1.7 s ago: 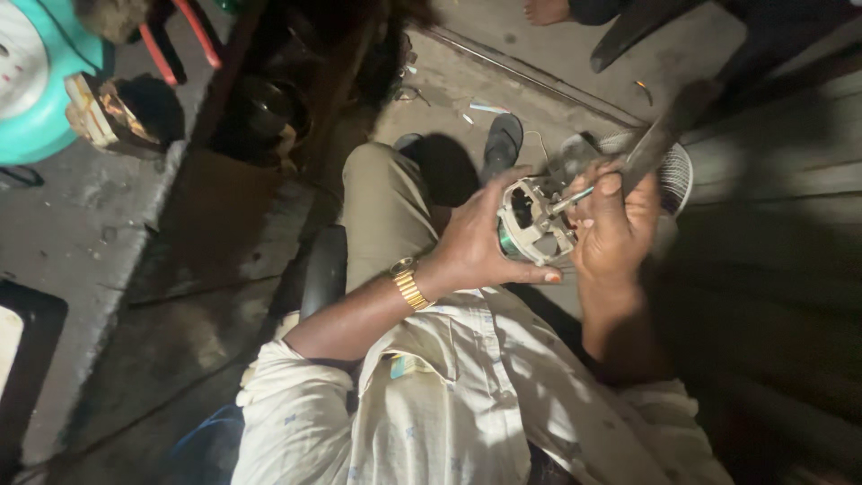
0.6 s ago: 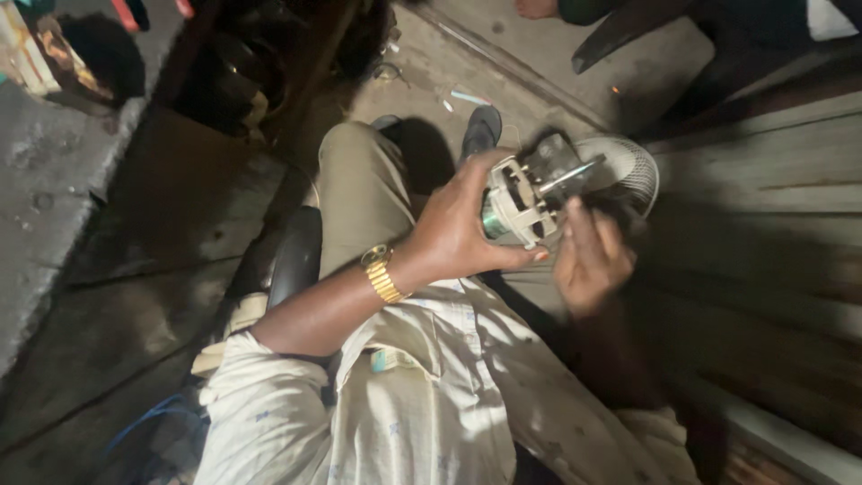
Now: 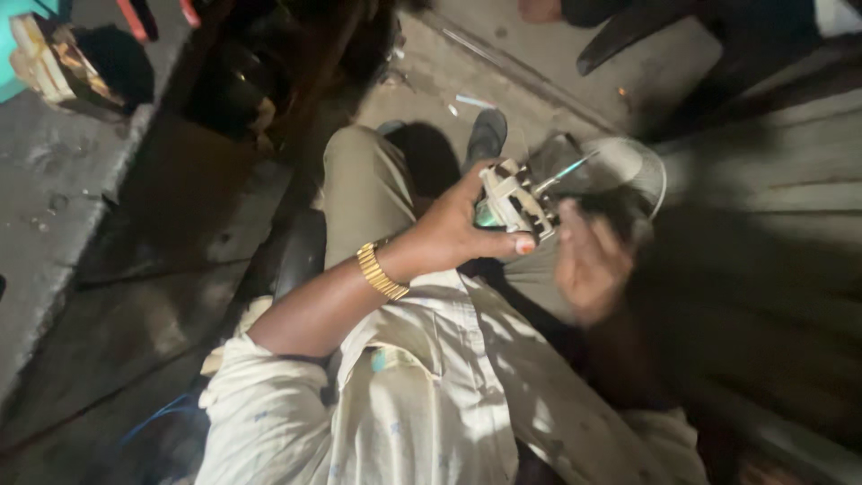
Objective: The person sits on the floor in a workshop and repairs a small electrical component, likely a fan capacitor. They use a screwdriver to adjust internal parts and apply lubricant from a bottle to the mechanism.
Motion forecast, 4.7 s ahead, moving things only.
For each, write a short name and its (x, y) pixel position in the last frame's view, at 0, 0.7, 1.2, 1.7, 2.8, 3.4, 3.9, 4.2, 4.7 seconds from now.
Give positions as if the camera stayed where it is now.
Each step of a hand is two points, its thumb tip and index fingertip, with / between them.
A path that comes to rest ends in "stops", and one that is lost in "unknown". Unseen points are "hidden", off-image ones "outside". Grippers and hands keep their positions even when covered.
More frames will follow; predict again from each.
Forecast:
fan motor rotor with metal end housing: (515, 202) (491, 203) (388, 177) (316, 181) (301, 194) (321, 197) (332, 191) (329, 185) (343, 188)
long dark metal hand tool: (606, 212) (554, 208) (493, 118) (375, 88) hidden hidden hidden hidden hidden
motor stator with copper windings: (61, 67) (61, 67) (61, 67) (61, 67) (27, 54) outside stops
left hand: (527, 243)/(518, 171) (499, 221)/(503, 190) (389, 191)/(405, 161) (310, 182)/(331, 171) (299, 200)/(328, 183) (308, 205)/(340, 204) (329, 205)/(357, 209) (326, 199)/(360, 186) (403, 209)/(408, 178)
right hand: (570, 230)/(571, 204) (558, 222)/(551, 200) (510, 151)/(503, 124) (397, 92)/(403, 105) (89, 93)/outside (38, 143)/outside (109, 170)/(86, 153) (130, 152)/(115, 129) outside

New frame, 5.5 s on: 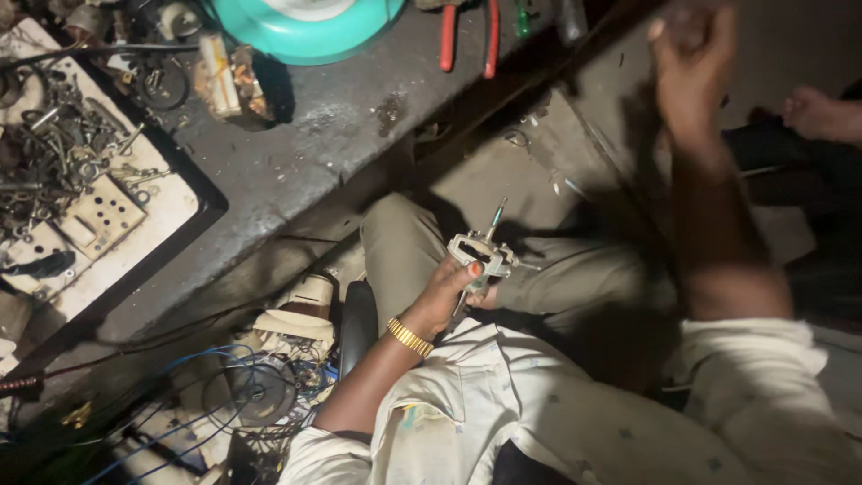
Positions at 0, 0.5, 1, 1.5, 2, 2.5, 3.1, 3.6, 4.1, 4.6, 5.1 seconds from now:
fan motor rotor with metal end housing: (482, 257) (488, 252) (493, 235) (506, 236) (504, 236) (505, 233) (505, 232) (499, 236) (505, 213) (529, 221) (537, 226)
brown oil bottle with red nozzle: (688, 30) (656, 93) (622, 159) (587, 227) (580, 225) (576, 225) (576, 227) (577, 236) (631, 229) (644, 233) (634, 246)
left hand: (477, 263)/(492, 257) (485, 272)/(493, 248) (510, 262)/(490, 219) (534, 270)/(487, 205) (534, 266)/(488, 205) (535, 265)/(488, 205) (532, 265)/(487, 203) (520, 269)/(488, 206) (493, 244)/(513, 198) (499, 243)/(536, 205) (534, 254)/(532, 190)

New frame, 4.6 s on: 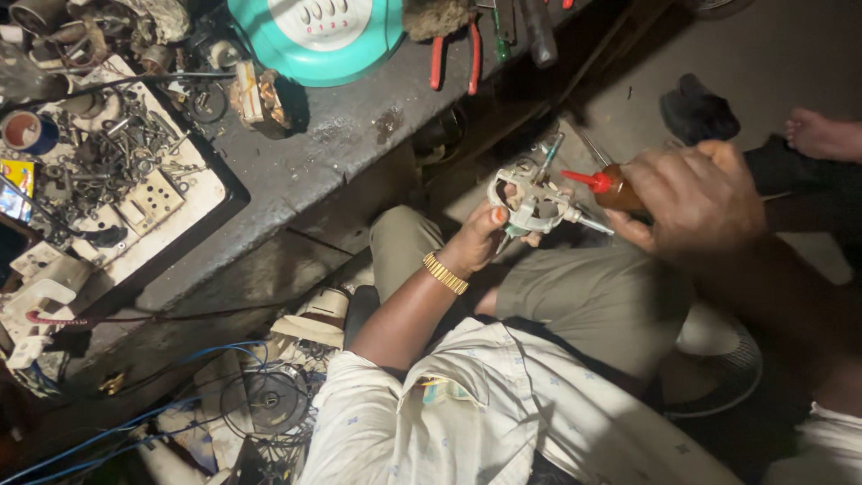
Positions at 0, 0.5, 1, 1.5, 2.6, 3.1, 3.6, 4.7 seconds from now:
fan motor rotor with metal end housing: (529, 199) (538, 204) (540, 203) (546, 212) (628, 262) (622, 266) stops
brown oil bottle with red nozzle: (622, 190) (615, 203) (610, 208) (636, 192) (718, 290) (679, 294) (669, 294) (671, 292)
left hand: (498, 213)/(540, 191) (533, 225)/(535, 177) (539, 223)/(534, 182) (556, 240)/(544, 193) (633, 288)/(628, 258) (625, 291)/(618, 260) stops
right hand: (613, 216)/(633, 167) (610, 226)/(616, 184) (604, 230)/(612, 186) (617, 200)/(658, 171) (700, 284)/(750, 284) (665, 287)/(704, 292) (656, 288)/(695, 293) (657, 286)/(695, 289)

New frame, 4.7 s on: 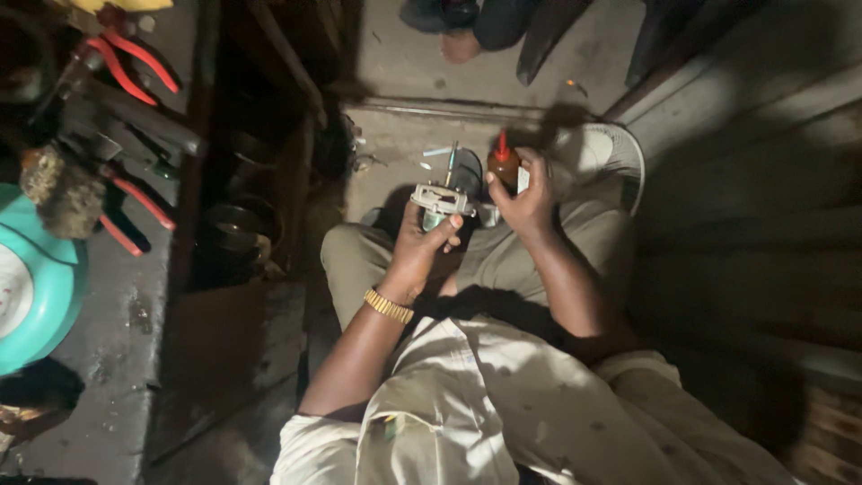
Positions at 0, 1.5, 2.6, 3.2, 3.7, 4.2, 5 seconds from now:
brown oil bottle with red nozzle: (504, 170) (498, 169) (494, 170) (491, 172) (490, 170) (484, 175) (484, 176)
left hand: (457, 217)/(441, 196) (442, 209)/(435, 194) (431, 196)/(445, 194) (412, 187)/(446, 189) (407, 187)/(451, 197) (413, 188)/(447, 193) (420, 193)/(457, 199)
right hand: (491, 175)/(515, 150) (486, 176)/(510, 151) (481, 178)/(505, 153) (480, 180)/(503, 154) (478, 178)/(502, 155) (473, 181)/(495, 160) (470, 182)/(496, 161)

